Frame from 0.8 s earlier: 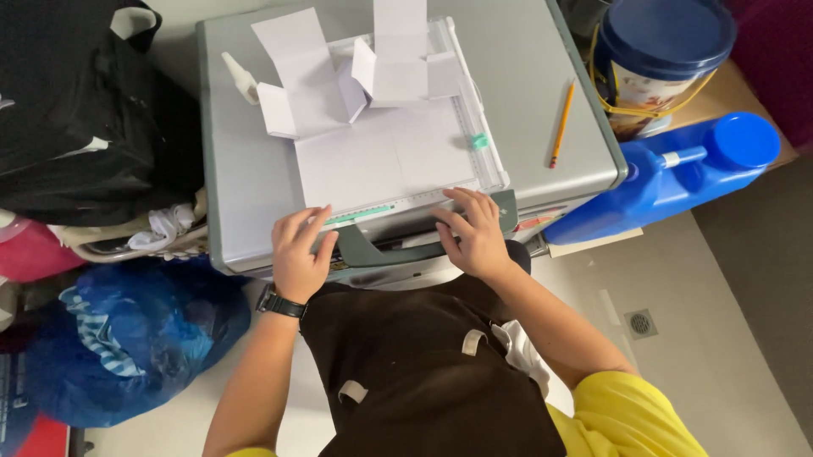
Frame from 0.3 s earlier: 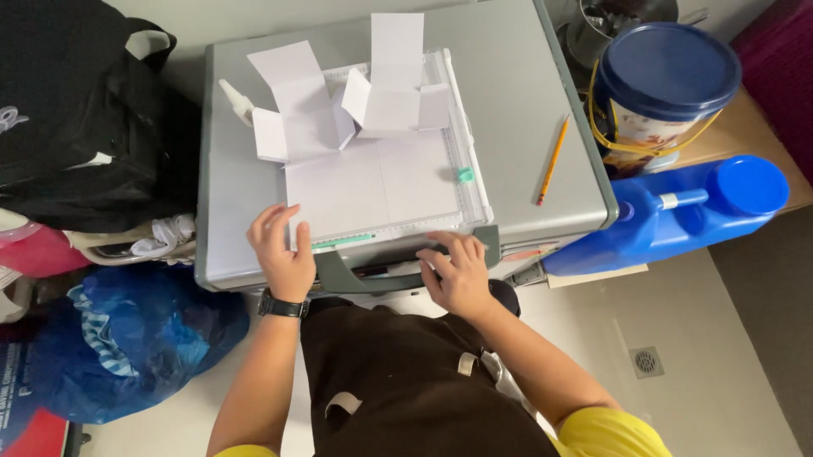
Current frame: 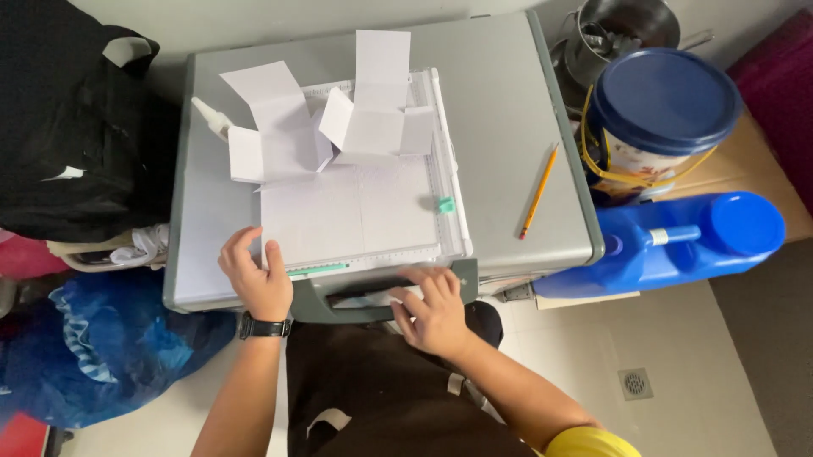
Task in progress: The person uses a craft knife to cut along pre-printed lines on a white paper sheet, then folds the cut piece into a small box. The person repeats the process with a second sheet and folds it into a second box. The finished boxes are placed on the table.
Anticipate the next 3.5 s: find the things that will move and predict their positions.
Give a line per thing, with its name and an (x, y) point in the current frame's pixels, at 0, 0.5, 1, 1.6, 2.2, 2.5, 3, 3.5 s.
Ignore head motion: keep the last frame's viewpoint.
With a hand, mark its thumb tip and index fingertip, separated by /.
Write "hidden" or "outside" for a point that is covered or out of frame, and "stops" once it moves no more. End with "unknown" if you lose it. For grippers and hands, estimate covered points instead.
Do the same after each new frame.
left hand: (269, 241)/(260, 233) (268, 236)/(265, 226) (280, 230)/(260, 219) (557, 290)/(570, 295) (646, 362)/(644, 355) (650, 315)/(640, 306) outside outside
right hand: (392, 301)/(391, 293) (402, 295)/(398, 290) (520, 253)/(510, 255) outside outside outside outside outside

